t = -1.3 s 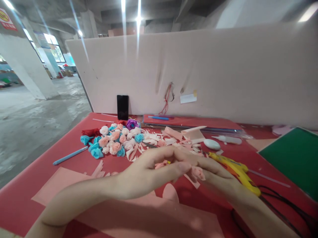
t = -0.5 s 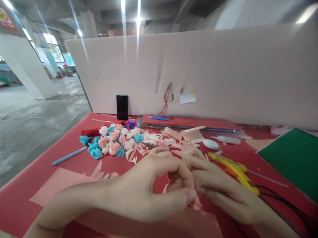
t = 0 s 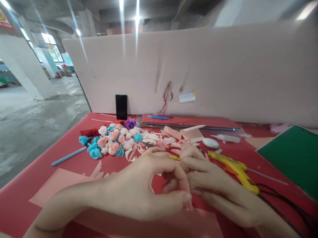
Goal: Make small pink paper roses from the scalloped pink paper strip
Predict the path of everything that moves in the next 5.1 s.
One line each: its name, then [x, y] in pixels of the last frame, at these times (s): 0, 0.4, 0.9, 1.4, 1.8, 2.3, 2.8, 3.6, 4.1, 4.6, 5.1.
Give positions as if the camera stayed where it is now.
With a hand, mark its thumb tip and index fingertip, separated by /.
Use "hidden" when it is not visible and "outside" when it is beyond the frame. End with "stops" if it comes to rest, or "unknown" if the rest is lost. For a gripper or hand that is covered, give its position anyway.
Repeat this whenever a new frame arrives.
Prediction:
small pink paper rose: [188, 204] [184, 201] [182, 197] [186, 200] [197, 186] [198, 175] [186, 158] [183, 159] [179, 155] [179, 155] [184, 149]
left hand: [186, 196]/[183, 203] [185, 193]/[179, 200] [181, 189]/[176, 199] [187, 187]/[183, 198] [188, 182]/[186, 193] [181, 167]/[175, 175] [186, 159]/[191, 167] [183, 162]/[183, 167] [179, 156]/[176, 164] [180, 155]/[178, 164] [162, 158]/[167, 161]
right hand: [198, 192]/[185, 202] [195, 188]/[186, 201] [190, 184]/[187, 201] [199, 189]/[188, 202] [191, 178]/[190, 196] [192, 169]/[193, 188] [183, 156]/[182, 176] [180, 157]/[182, 179] [179, 161]/[178, 174] [182, 160]/[175, 166] [184, 156]/[182, 164]

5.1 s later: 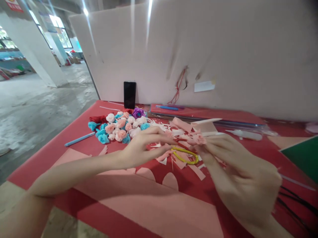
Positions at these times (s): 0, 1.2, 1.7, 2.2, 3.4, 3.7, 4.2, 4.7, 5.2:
small pink paper rose: [197, 139] [149, 176] stops
left hand: [170, 147]/[175, 150] [114, 164]/[118, 167] [113, 167]/[119, 169] [118, 166]/[119, 167] [119, 160]/[118, 162] [120, 161]/[118, 162] [120, 160]/[117, 161] [119, 160]/[117, 163] [117, 158]/[116, 162]
right hand: [196, 146]/[193, 154] [156, 173]/[148, 173] [155, 173]/[148, 172] [154, 173]/[150, 172] [155, 173]/[149, 172] [155, 173]/[149, 173] [153, 173]/[149, 173] stops

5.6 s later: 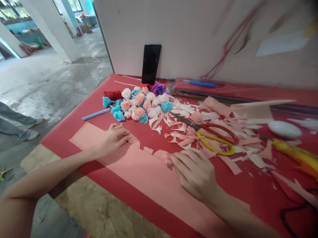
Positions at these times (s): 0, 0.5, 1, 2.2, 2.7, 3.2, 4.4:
small pink paper rose: [168, 161] [168, 161] [168, 160] [169, 183] [167, 183] stops
pink paper petal: [134, 141] [133, 139] [133, 138] [163, 158] stops
left hand: [130, 134]/[129, 139] [132, 134]/[127, 138] [129, 131]/[129, 139] [160, 150]/[162, 155] [163, 150]/[162, 153] [163, 150]/[164, 154] [163, 154]/[164, 157]
right hand: [173, 158]/[168, 157] [174, 159]/[169, 157] [174, 159]/[169, 156] [185, 186]/[171, 184] [182, 186]/[170, 183] [181, 186]/[168, 180] [184, 190]/[169, 182]

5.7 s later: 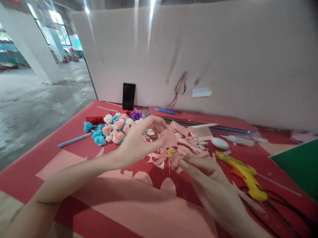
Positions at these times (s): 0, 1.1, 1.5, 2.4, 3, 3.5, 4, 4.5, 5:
small pink paper rose: [176, 161] [185, 162] [194, 153] [192, 159] [189, 161] [194, 156] [192, 152] [185, 155] [183, 156]
pink paper petal: [168, 139] [177, 151] [178, 131] [190, 154] [188, 156] [192, 150] [184, 156] [182, 162] [181, 165]
left hand: [164, 137]/[168, 134] [189, 164]/[193, 168] [176, 144]/[183, 140] [186, 163]/[195, 159] [192, 164]/[194, 165] [187, 167]/[194, 168] [182, 153]/[187, 151] [189, 160]/[181, 164] [186, 161]/[182, 162]
right hand: [174, 160]/[174, 175] [180, 163]/[173, 176] [186, 154]/[179, 168] [182, 159]/[169, 162] [179, 159]/[169, 155] [183, 156]/[181, 160] [182, 158]/[179, 164] [177, 161]/[176, 169] [176, 162]/[174, 167]

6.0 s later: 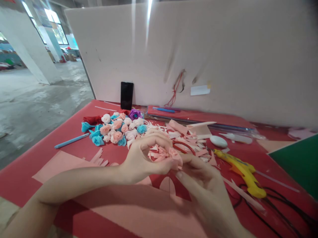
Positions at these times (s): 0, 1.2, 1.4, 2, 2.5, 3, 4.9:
small pink paper rose: [175, 159] [164, 174] [162, 176] [163, 177] [172, 169] [171, 170] [182, 162]
pink paper petal: [174, 163] [173, 176] [173, 181] [173, 183] hidden hidden hidden
left hand: [177, 160]/[171, 158] [167, 175]/[171, 179] [165, 178]/[171, 183] [165, 180]/[171, 186] [167, 176]/[169, 171] [164, 172]/[169, 168] unknown
right hand: [170, 166]/[169, 167] [185, 180]/[181, 191] [183, 182]/[178, 193] [181, 181]/[175, 192] [182, 174]/[172, 180] [180, 180]/[169, 173] [186, 167]/[187, 185]

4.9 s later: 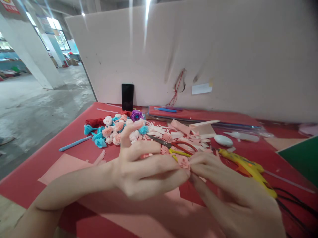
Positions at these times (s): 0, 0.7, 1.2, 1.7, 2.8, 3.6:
small pink paper rose: [184, 163] [183, 166] [185, 171] [182, 172] [190, 167] [189, 164]
right hand: [189, 168]/[190, 187] [190, 176]/[174, 180] [181, 178]/[171, 178] [181, 181]/[166, 181] [186, 171]/[186, 195] [181, 167]/[168, 186]

